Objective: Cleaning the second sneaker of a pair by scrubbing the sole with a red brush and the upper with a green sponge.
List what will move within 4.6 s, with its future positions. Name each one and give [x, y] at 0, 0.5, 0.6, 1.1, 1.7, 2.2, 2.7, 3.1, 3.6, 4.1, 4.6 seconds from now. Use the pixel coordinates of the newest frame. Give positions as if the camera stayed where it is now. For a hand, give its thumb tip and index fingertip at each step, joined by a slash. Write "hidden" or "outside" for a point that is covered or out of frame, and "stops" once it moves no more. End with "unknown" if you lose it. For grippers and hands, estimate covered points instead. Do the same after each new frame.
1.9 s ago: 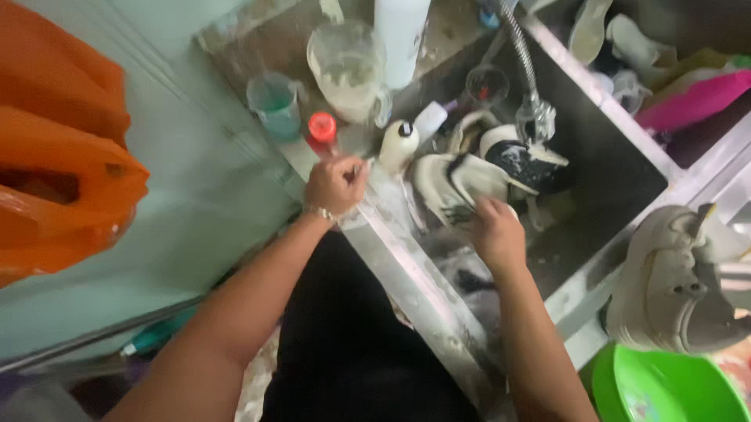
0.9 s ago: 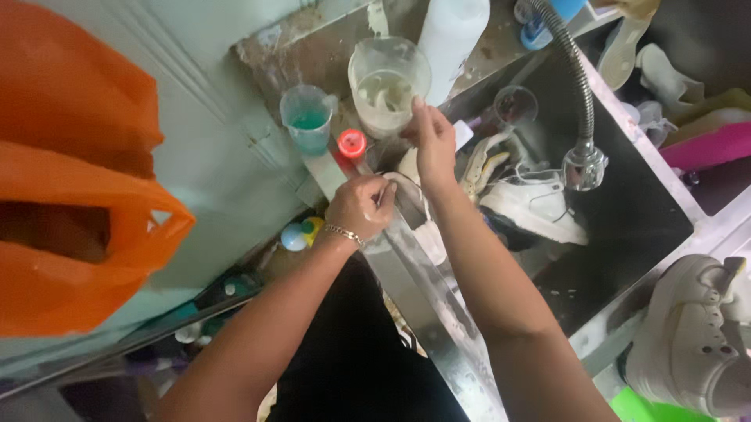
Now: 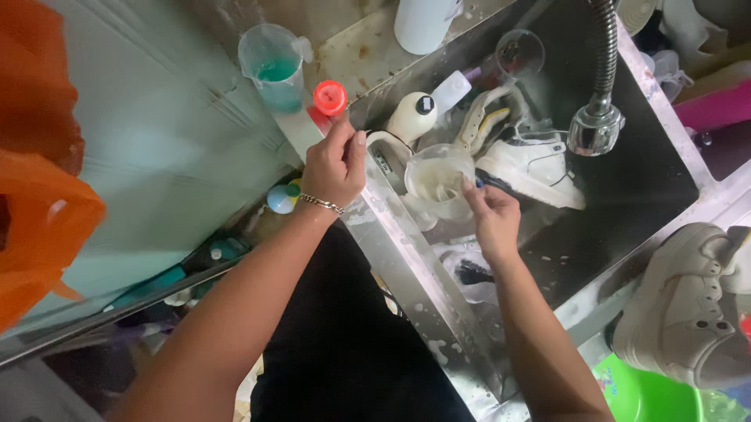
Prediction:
white sneaker with black trim: [530, 172] [530, 172] [530, 172] [530, 172] [530, 172] [521, 188] [524, 203] [569, 206] [557, 222] stops
large clear plastic pitcher: [440, 182] [431, 178] [433, 175] [423, 69] [372, 44] stops
gray shoe insole: hidden hidden hidden hidden hidden [467, 228] [467, 228] [467, 228] [466, 214] [529, 188] [528, 197]
left hand: [360, 137]/[357, 149] [362, 136]/[356, 150] [362, 136]/[356, 151] [359, 135]/[356, 149] [355, 137]/[352, 151] [354, 134]/[350, 148] [370, 135]/[361, 148] [380, 156]/[370, 167] [370, 144]/[362, 157] [379, 150]/[368, 159] [487, 230]/[472, 197]
right hand: [468, 188]/[471, 209] [455, 183]/[459, 205] [463, 182]/[466, 205] [469, 96]/[468, 120] [469, 118]/[477, 118] [491, 183]/[520, 162] [522, 243]/[544, 231] [544, 240]/[545, 236] [474, 213]/[485, 212] [551, 183]/[547, 177] [544, 196]/[540, 188]

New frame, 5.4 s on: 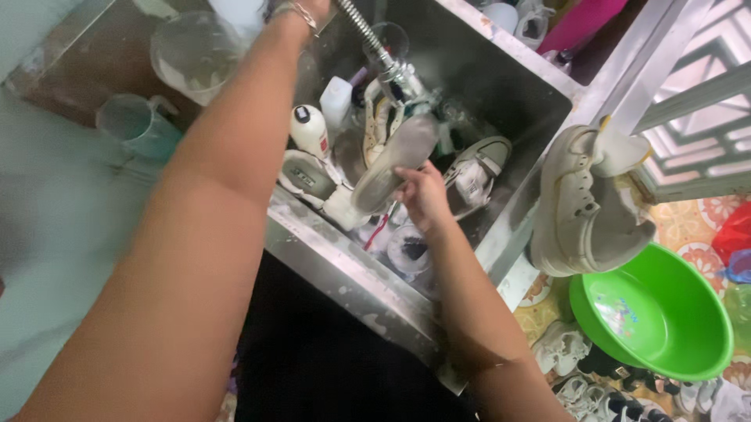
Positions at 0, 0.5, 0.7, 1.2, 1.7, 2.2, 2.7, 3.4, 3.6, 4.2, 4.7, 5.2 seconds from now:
gray shoe insole: [395, 163] [389, 160] [389, 164] [400, 161] [401, 154] [407, 165] [395, 152] [426, 136] [411, 146] [421, 144] [379, 168] [318, 198]
black brush: [414, 250] [414, 250] [414, 250] [414, 250] [414, 250] [414, 250] [414, 250] [414, 250] [414, 250] [414, 250] [414, 250] [429, 230]
left hand: outside [375, 138]/[373, 111] [325, 195]/[327, 175] [255, 273]/[249, 263] [262, 323]/[248, 331] [252, 345]/[246, 322] [339, 276]/[342, 258] [396, 143]/[391, 166] [367, 107]/[360, 94] [365, 94]/[353, 96] [360, 180]/[358, 182] [328, 217]/[325, 196]
right hand: [396, 171]/[401, 154] [392, 175]/[397, 154] [389, 168]/[394, 150] [400, 149]/[411, 129] [395, 155]/[409, 135] [401, 150]/[418, 150] [411, 135]/[410, 152] [408, 134]/[424, 137] [406, 146]/[415, 146] [421, 139]/[439, 138] [406, 170]/[409, 196] [453, 217]/[453, 212]

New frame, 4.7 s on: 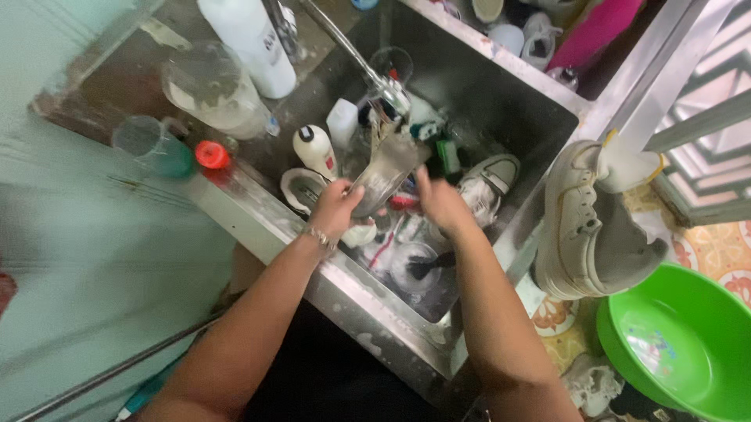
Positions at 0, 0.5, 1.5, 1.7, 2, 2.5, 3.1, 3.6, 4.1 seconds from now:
gray shoe insole: [385, 173] [326, 201] [331, 190] [338, 193] [348, 188] [332, 200] [381, 282] [377, 260] [377, 252]
red scrub brush: [404, 202] [404, 202] [414, 183] [419, 247] [419, 244] [419, 240] [382, 262] [397, 267] [381, 280]
black brush: [428, 265] [437, 236] hidden hidden hidden hidden hidden hidden hidden
left hand: [367, 186]/[366, 188] [332, 220]/[331, 200] [340, 234]/[332, 199] [340, 238]/[336, 197] [349, 240]/[347, 203] [341, 240]/[332, 196] [393, 301]/[388, 251] [386, 300]/[372, 248] [385, 304]/[375, 253]
right hand: [412, 175]/[417, 203] [460, 222]/[461, 218] [403, 185]/[419, 178] [407, 260]/[421, 247] [398, 273]/[405, 266] [415, 255]/[420, 243] [381, 251]/[395, 263] [394, 251]/[406, 265] [384, 256]/[393, 267]

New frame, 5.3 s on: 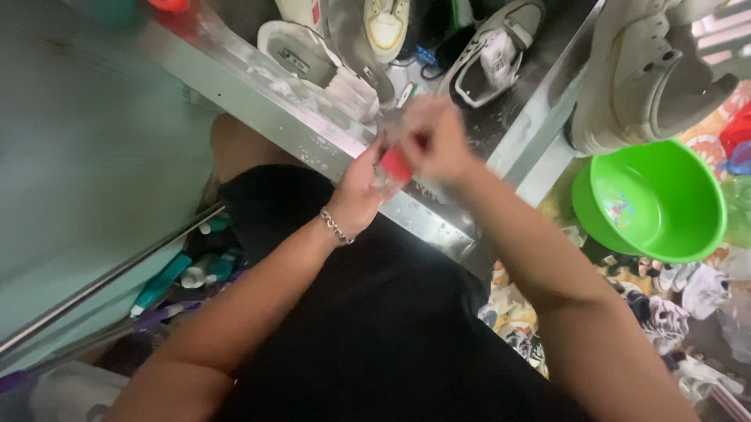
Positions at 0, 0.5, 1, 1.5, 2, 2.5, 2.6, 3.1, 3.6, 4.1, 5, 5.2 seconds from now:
gray shoe insole: [391, 147] [396, 141] [396, 147] [395, 150] [392, 160] [392, 166] [394, 170] [391, 182] [387, 170] [393, 150] stops
red scrub brush: [398, 164] [414, 147] [420, 142] [413, 137] [398, 163] [375, 202] [404, 148] [388, 172] [376, 210] [385, 198] [408, 162] [395, 178]
left hand: [407, 191]/[397, 135] [403, 189]/[388, 134] [411, 193]/[397, 132] [410, 192]/[394, 134] [399, 193]/[395, 143] [399, 209]/[397, 163] [398, 208]/[396, 160] [396, 214]/[399, 174] [399, 214]/[401, 175] [399, 218]/[400, 178] [401, 207]/[400, 164] [403, 205]/[402, 158]
right hand: [390, 144]/[406, 151] [405, 129]/[421, 148] [416, 124]/[420, 137] [414, 117]/[423, 138] [400, 132]/[406, 150] [384, 153]/[393, 169] [404, 129]/[412, 145] [384, 146]/[399, 158] [384, 162]/[386, 175] [385, 167]/[397, 178] [416, 140]/[421, 154] [399, 153]/[400, 168]

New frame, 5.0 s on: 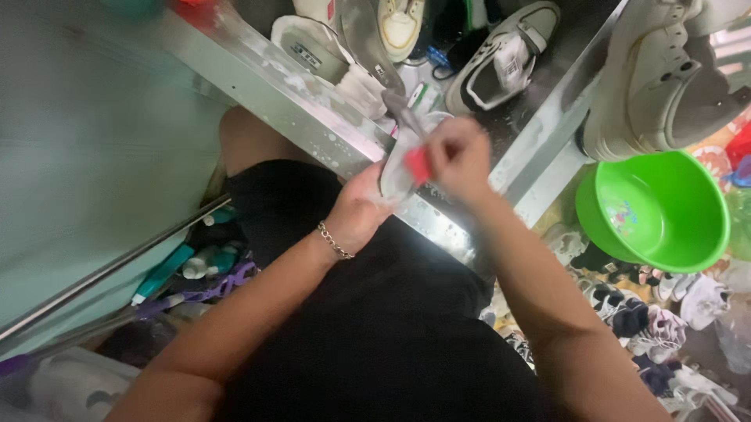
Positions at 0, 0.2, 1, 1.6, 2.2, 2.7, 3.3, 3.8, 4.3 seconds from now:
gray shoe insole: [401, 150] [401, 147] [405, 145] [396, 151] [396, 163] [382, 175] [391, 165] [389, 170] [415, 112]
red scrub brush: [419, 164] [406, 180] [394, 209] [404, 179] [415, 156] [384, 190] [393, 194] [387, 193] [476, 126]
left hand: [410, 209]/[411, 166] [413, 207]/[413, 160] [407, 208]/[407, 162] [407, 205]/[408, 158] [408, 204]/[404, 158] [407, 212]/[407, 172] [406, 211]/[408, 170] [404, 211]/[401, 166] [415, 196]/[397, 140]
right hand: [428, 143]/[432, 157] [411, 155]/[411, 170] [408, 165]/[416, 183] [415, 149]/[422, 165] [422, 134]/[429, 152] [397, 146]/[406, 167] [407, 153]/[415, 173] [393, 164]/[404, 177] [427, 132]/[435, 108]

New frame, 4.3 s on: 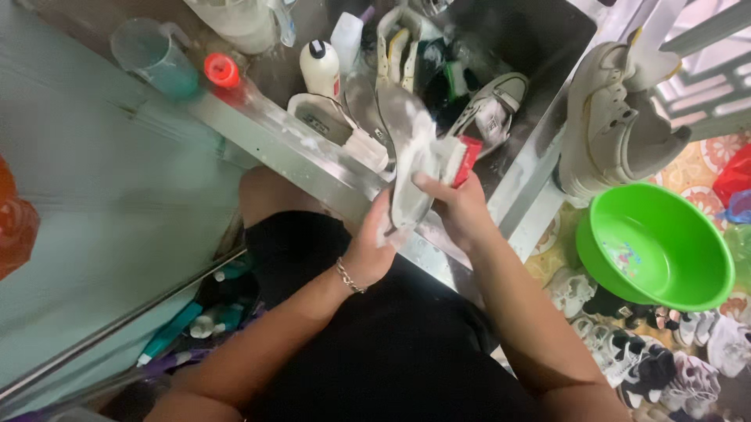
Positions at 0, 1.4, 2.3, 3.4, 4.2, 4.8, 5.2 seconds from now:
gray shoe insole: [408, 152] [362, 180] [406, 190] [407, 195] [403, 208] [406, 214] [406, 200]
red scrub brush: [461, 161] hidden [403, 205] [422, 208] [424, 200] [421, 193] [402, 210]
left hand: [414, 226]/[395, 177] [369, 227]/[361, 185] [409, 218]/[391, 175] [400, 235]/[389, 181] [402, 245]/[395, 188] [402, 245]/[395, 193] [401, 247]/[390, 190]
right hand: [419, 168]/[425, 148] [422, 189]/[427, 191] [406, 212]/[414, 210] [413, 223]/[420, 212] [411, 218]/[418, 209] [405, 218]/[405, 205] [402, 221]/[399, 214]

